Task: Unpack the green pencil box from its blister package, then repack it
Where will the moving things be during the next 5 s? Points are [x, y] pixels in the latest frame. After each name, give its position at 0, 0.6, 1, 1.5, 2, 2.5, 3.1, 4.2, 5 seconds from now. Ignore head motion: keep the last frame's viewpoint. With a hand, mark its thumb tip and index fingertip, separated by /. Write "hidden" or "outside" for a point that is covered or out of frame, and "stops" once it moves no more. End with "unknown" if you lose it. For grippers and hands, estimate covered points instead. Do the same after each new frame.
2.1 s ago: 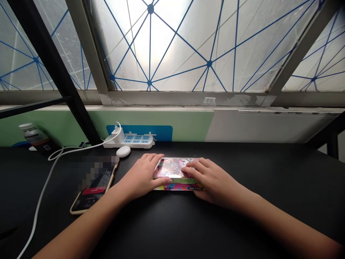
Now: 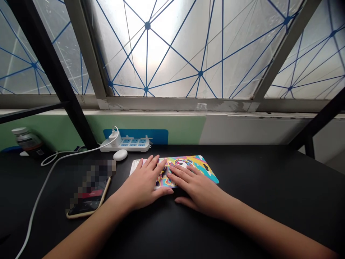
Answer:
colorful printed backing card: [172, 171] [172, 173] [177, 173] [189, 174] [197, 175] [202, 175] [212, 173] [225, 163] [176, 209]
right hand: [177, 200]/[167, 176] [183, 204]/[170, 174] [191, 198]/[179, 174] [180, 202]/[171, 172] [192, 187]/[186, 173] [187, 201]/[176, 170] [182, 195]/[175, 168] [209, 168]/[188, 161] [143, 257]/[136, 219]

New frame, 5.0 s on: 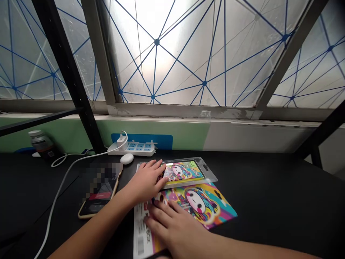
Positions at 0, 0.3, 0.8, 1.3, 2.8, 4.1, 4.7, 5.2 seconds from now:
green cartoon pencil box: [174, 173] [174, 173] [174, 173] [175, 174] [175, 172] [190, 215] [193, 220] [188, 214]
left hand: [168, 178]/[167, 167] [169, 178]/[170, 167] [168, 178]/[170, 167] [169, 179]/[170, 168] [163, 175]/[161, 161] [152, 239]/[149, 193] [155, 245]/[147, 197] [153, 225]/[152, 207]
right hand: outside/[144, 223] [156, 243]/[146, 214] [157, 233]/[149, 217] [184, 169]/[183, 172] [190, 178]/[191, 163] [225, 219]/[216, 197] [244, 233]/[223, 205] [223, 209]/[217, 195]

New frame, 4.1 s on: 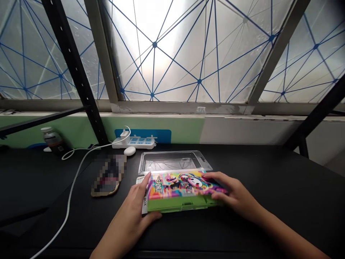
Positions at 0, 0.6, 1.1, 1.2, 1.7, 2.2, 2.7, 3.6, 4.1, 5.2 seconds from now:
green cartoon pencil box: [183, 191] [185, 194] [182, 190] [181, 190] [177, 188] [172, 188] [170, 189] [178, 189] [173, 158] [170, 153]
colorful printed backing card: [146, 200] [146, 200] [146, 200] [146, 200] [146, 200] [146, 200] [146, 200] [146, 200] [146, 200] [176, 187]
left hand: [152, 209]/[149, 174] [155, 210]/[148, 177] [153, 197]/[152, 186] [153, 195]/[152, 187] [151, 199]/[145, 178] [151, 201]/[141, 171] [143, 194]/[149, 183] [136, 193]/[135, 173] [153, 170]/[143, 151] [172, 162]/[166, 152]
right hand: [210, 191]/[205, 177] [224, 200]/[211, 183] [211, 186]/[207, 177] [207, 183]/[206, 182] [198, 178]/[202, 180] [176, 175]/[176, 179] [184, 177]/[179, 178] [211, 190]/[204, 172] [201, 167]/[198, 152] [183, 203]/[175, 179]

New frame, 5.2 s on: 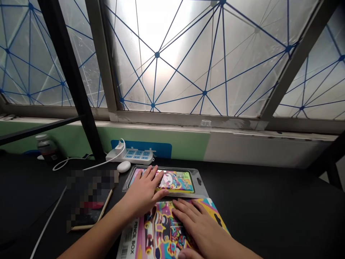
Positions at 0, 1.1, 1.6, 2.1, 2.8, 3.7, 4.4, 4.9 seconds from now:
green cartoon pencil box: [165, 180] [165, 180] [165, 180] [165, 180] [165, 180] hidden hidden [173, 188]
colorful printed backing card: [171, 229] [223, 210] [225, 208] [233, 207] [218, 213] [180, 205] [177, 204] [176, 201]
clear plastic blister shell: [167, 183] [165, 193] [163, 193] [164, 194] [162, 200] hidden hidden [175, 183]
left hand: [168, 190]/[164, 172] [163, 191]/[162, 179] [161, 196]/[161, 182] [161, 196]/[162, 181] [173, 207]/[175, 192] [141, 168]/[150, 165] [162, 198]/[160, 176] [152, 193]/[156, 194]
right hand: [178, 258]/[171, 213] [214, 189]/[226, 197] [205, 187]/[208, 193] [214, 185]/[218, 191] [200, 187]/[204, 194] [159, 197]/[161, 181] [194, 188]/[201, 185] [195, 199]/[202, 206]

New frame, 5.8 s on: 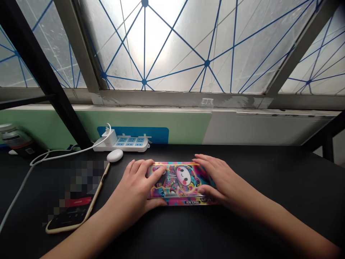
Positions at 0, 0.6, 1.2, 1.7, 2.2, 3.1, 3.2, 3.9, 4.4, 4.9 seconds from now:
green cartoon pencil box: [177, 181] [175, 177] hidden hidden hidden hidden hidden [163, 177] stops
colorful printed backing card: [182, 200] [177, 169] [169, 179] [169, 182] [170, 182] [187, 181] [187, 181] [202, 184] [218, 185] [228, 186]
clear plastic blister shell: [178, 182] [173, 181] hidden hidden hidden [125, 172] stops
left hand: [160, 198]/[165, 168] [153, 179]/[160, 163] [158, 193]/[160, 187] [163, 208]/[169, 176] unknown
right hand: [197, 187]/[193, 163] [202, 182]/[199, 168] [194, 187]/[184, 179] [189, 198]/[179, 180] [187, 219]/[175, 179] [210, 211]/[198, 181] [196, 208]/[188, 179] [201, 210]/[190, 181] [207, 225]/[188, 183] [189, 215]/[178, 178]

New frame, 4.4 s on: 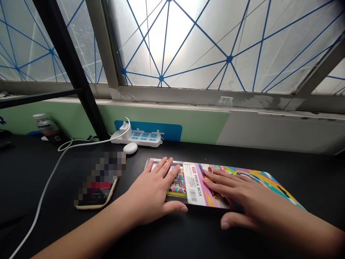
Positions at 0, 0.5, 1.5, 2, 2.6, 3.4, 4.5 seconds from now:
green cartoon pencil box: [178, 183] [178, 183] [178, 183] [178, 183] [178, 183] [184, 173] [184, 173]
colorful printed backing card: [236, 187] [247, 190] [241, 168] [198, 222] [196, 217] [193, 219] [193, 219]
left hand: [189, 211]/[181, 168] [186, 207]/[181, 167] [170, 174]/[168, 160] [174, 179]/[173, 162] [176, 183]/[175, 163] [178, 184]/[177, 164] [167, 175]/[167, 150]
right hand: [224, 225]/[204, 181] [204, 213]/[194, 175] [248, 174]/[218, 156] outside/[145, 230] outside/[145, 211] [200, 169]/[201, 166] [204, 180]/[207, 163]

